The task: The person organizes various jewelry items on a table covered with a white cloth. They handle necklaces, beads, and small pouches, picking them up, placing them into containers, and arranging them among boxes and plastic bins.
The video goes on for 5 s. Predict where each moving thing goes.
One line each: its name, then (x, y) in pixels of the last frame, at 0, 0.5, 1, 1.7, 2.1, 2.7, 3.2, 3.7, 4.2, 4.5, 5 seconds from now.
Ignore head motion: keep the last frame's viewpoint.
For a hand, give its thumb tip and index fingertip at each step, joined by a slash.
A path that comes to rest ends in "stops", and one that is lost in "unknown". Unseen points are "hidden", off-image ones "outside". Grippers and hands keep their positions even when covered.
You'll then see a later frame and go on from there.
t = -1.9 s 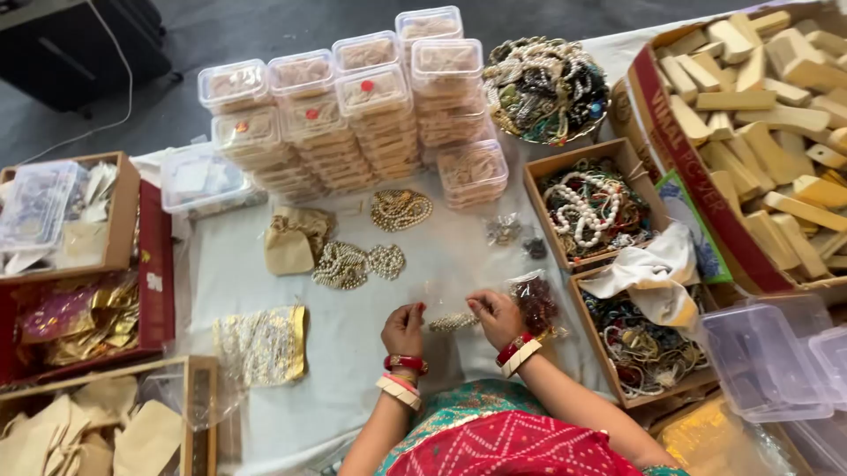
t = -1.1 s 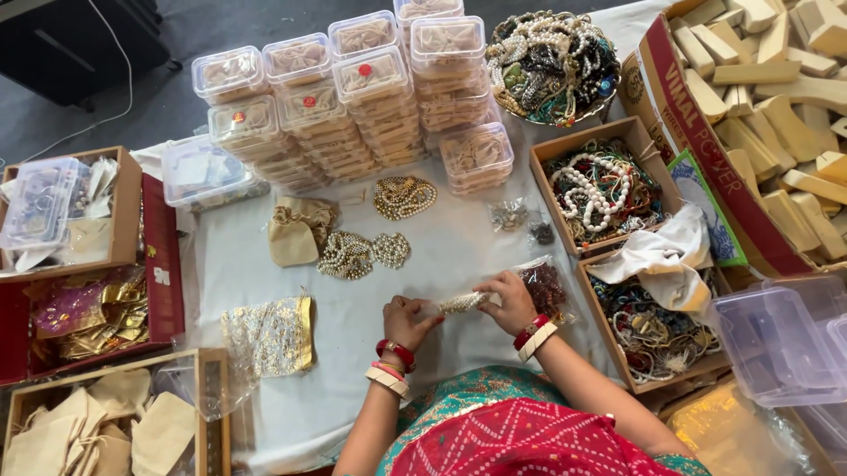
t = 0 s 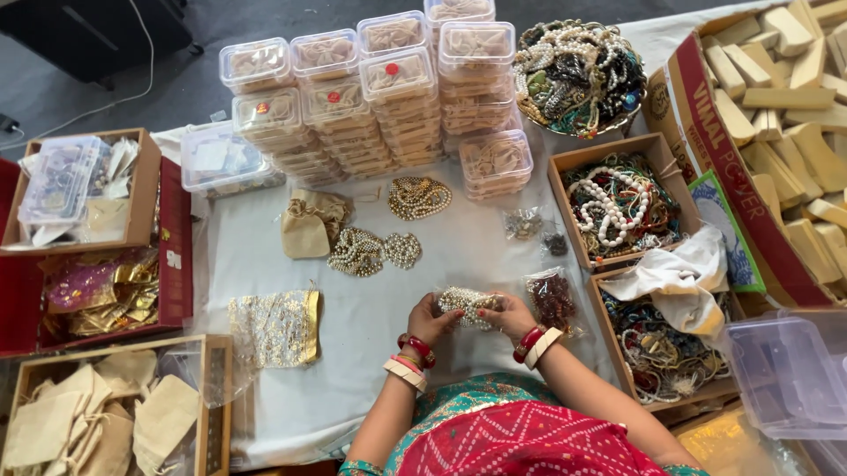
pearl necklace in clear plastic packet: (467, 305) (458, 305) (446, 282) (456, 296) (455, 293) (443, 293) (430, 294) (454, 288) (462, 301) stops
purple organza pouch with gold trim: (83, 284) (83, 284) (83, 284) (91, 272) (74, 203) (359, 261) (371, 276) (371, 289) (372, 280) (364, 290) (369, 286)
left hand: (461, 311)/(453, 298) (447, 313)/(444, 302) (330, 287)/(324, 280) (111, 279)/(100, 290) (165, 214)/(162, 221) (414, 312)/(406, 293) (346, 319)/(343, 296) (415, 312)/(399, 317) (417, 303)/(413, 290) (422, 313)/(415, 301) (414, 299)/(412, 297)
right hand: (479, 310)/(476, 300) (469, 319)/(464, 299) (465, 284)/(461, 277) (471, 293)/(472, 286) (469, 292)/(473, 285) (452, 287)/(451, 280) (445, 289)/(443, 284) (473, 295)/(473, 284) (483, 305)/(482, 295) (483, 301)/(484, 289) (482, 308)/(482, 297)

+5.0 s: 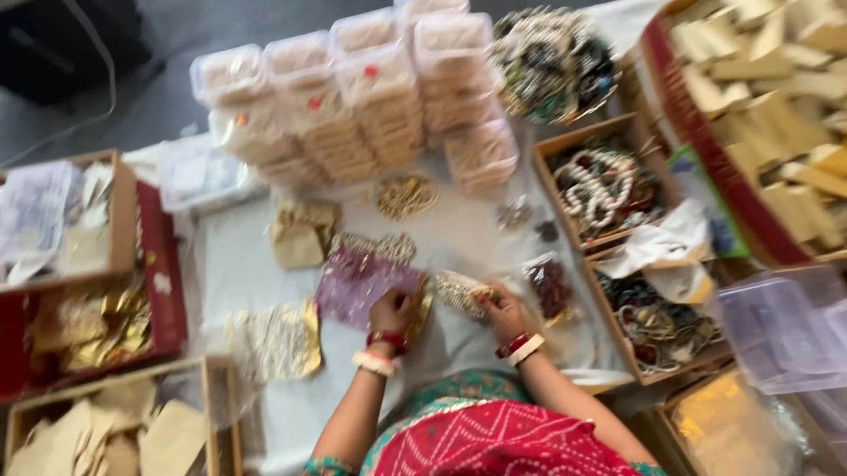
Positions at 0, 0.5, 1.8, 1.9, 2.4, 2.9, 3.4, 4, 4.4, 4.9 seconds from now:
pearl necklace in clear plastic packet: (462, 291) (447, 307) (447, 299) (447, 298) (447, 287) hidden hidden hidden hidden hidden
purple organza pouch with gold trim: (364, 290) (359, 292) (413, 245) (415, 244) (422, 241) (439, 249) (432, 260) (437, 266) (456, 277) (430, 310)
left hand: (412, 296)/(409, 294) (418, 290)/(416, 285) (429, 293)/(416, 273) (424, 293)/(408, 272) (426, 293)/(419, 278) (443, 306)/(437, 302) (445, 315)/(444, 311) (450, 308)/(449, 303) (436, 294)/(434, 294) (390, 278)/(400, 280)
right hand: (481, 296)/(480, 285) (461, 301)/(455, 300) (450, 306)/(457, 277) (450, 304)/(456, 277) (452, 299)/(448, 294) (455, 297)/(455, 289) (456, 299)/(450, 287) (471, 333)/(455, 315) (469, 309)/(455, 296) (457, 326)/(456, 319)

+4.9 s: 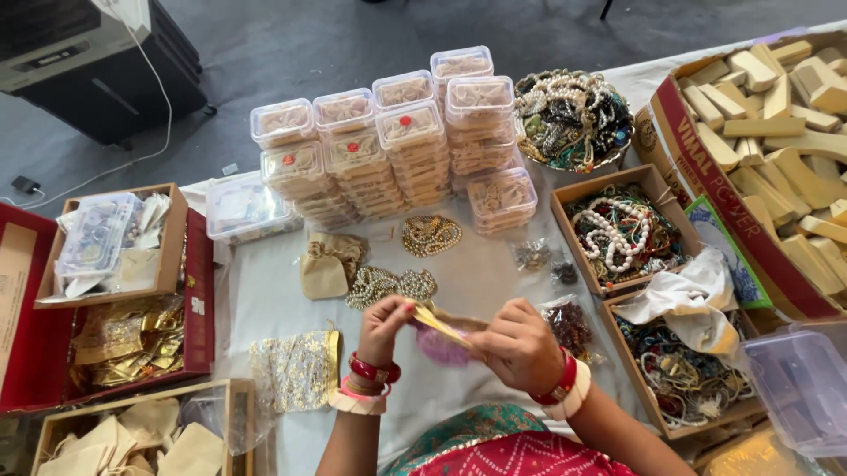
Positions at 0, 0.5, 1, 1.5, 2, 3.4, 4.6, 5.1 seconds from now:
purple organza pouch with gold trim: (445, 337) (450, 334) (444, 310) (448, 312) (439, 321) (455, 350) (466, 323) (460, 322)
left hand: (408, 306)/(417, 308) (418, 315)/(424, 319) (411, 308)/(401, 298) (417, 346)/(412, 348) (422, 302)/(413, 309) (434, 318)/(428, 313) (404, 349)/(421, 342) (459, 335)/(443, 294)
right hand: (471, 353)/(471, 346) (474, 346)/(479, 338) (482, 296)/(483, 280) (475, 360)/(481, 368) (458, 315)/(458, 314) (473, 319)/(468, 310) (511, 339)/(500, 333) (455, 331)/(464, 291)

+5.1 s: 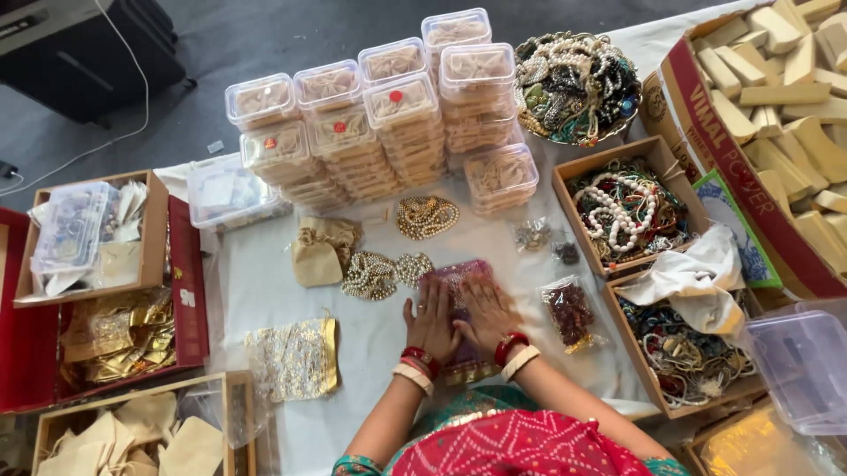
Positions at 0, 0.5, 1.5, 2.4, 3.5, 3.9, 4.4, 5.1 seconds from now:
purple organza pouch with gold trim: (461, 311) (467, 314) (470, 308) (463, 302) (477, 312) (474, 305) (467, 293) (479, 336)
left hand: (460, 323)/(442, 282) (449, 343)/(440, 332) (464, 367)/(450, 339) (516, 359)/(514, 326) (453, 321)/(453, 329) (444, 315)/(435, 311) (438, 321)/(431, 315) (452, 325)/(442, 331)
right hand: (456, 321)/(464, 280) (499, 336)/(497, 330) (529, 350)/(534, 349) (532, 341)/(535, 335) (499, 308)/(510, 314) (518, 292)/(516, 288) (516, 293)/(515, 296) (494, 309)/(507, 288)

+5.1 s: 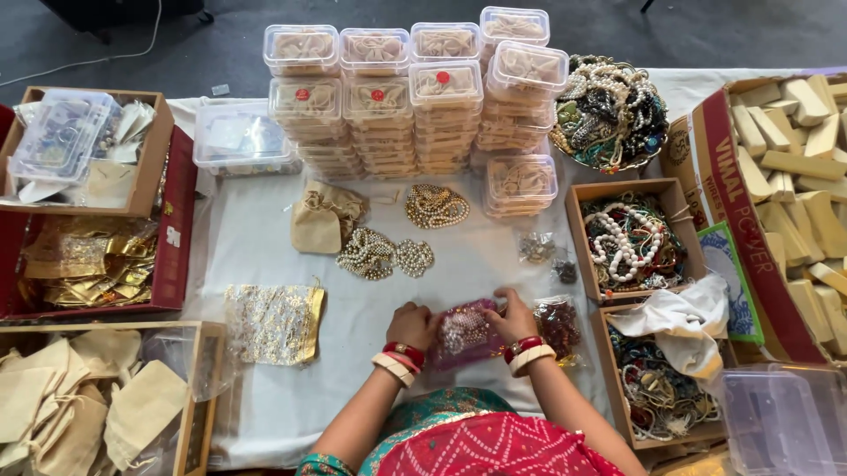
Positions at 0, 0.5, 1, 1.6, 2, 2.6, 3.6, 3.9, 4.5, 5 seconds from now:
purple organza pouch with gold trim: (464, 332) (464, 322) (451, 294) (490, 219) (498, 223) (516, 209) stops
silver and gold organza pouch: hidden hidden hidden hidden hidden hidden hidden hidden (267, 263) (395, 320)
left hand: (441, 316)/(429, 320) (469, 314)/(456, 298) (430, 287)/(443, 290) (434, 305)/(434, 297) (432, 305)/(432, 301) (435, 304)/(434, 302) (114, 247)/(97, 245) (100, 272)/(90, 266) (295, 258)/(300, 262) (438, 306)/(431, 312)
right hand: (484, 308)/(501, 290) (478, 298)/(474, 289) (461, 308)/(457, 287) (515, 230)/(504, 208) (522, 231)/(517, 210) (507, 244)/(510, 242) (441, 320)/(443, 294) (450, 327)/(451, 304) (441, 334)/(440, 300) (443, 322)/(437, 318)

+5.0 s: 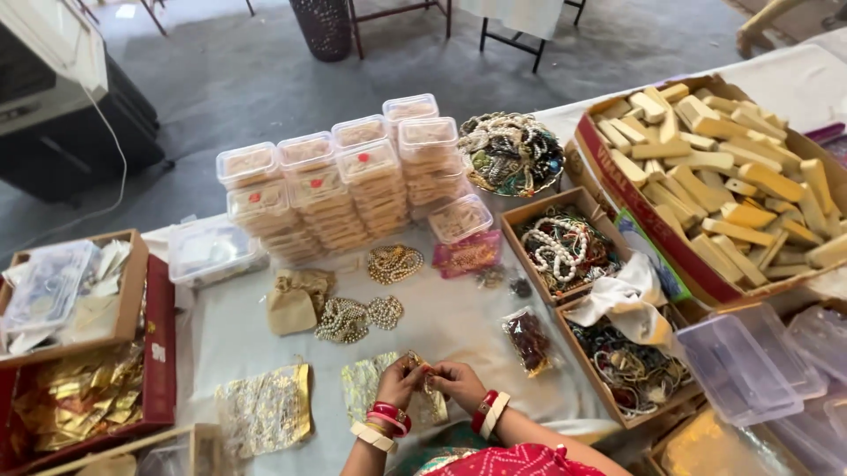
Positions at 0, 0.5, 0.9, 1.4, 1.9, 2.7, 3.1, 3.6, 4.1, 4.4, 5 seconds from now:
silver and gold organza pouch: (388, 386) (415, 389) (448, 391) (400, 367) (400, 364) (407, 352) (396, 346) (406, 353) (427, 355) (424, 350) (397, 329)
packet of dark red beads: (528, 340) (528, 340) (528, 340) (522, 332) (479, 333) (478, 340) (458, 352) hidden hidden hidden hidden
left hand: (425, 364)/(420, 371) (425, 356)/(416, 363) (428, 379)/(435, 374) (427, 368)/(438, 361) (438, 361)/(445, 343) (453, 366)/(446, 326) (442, 353)/(442, 320) (456, 370)/(462, 339) (423, 326)/(411, 308) (375, 341)/(391, 328) (352, 354)/(387, 320)
right hand: (432, 376)/(426, 375) (436, 367)/(435, 368) (479, 358)/(481, 344) (526, 344)/(550, 316) (481, 339)/(488, 322) (473, 343)/(493, 332) (446, 365)/(455, 346) (452, 371)/(443, 357) (450, 348)/(440, 339) (450, 343)/(434, 328) (440, 309)/(430, 299)

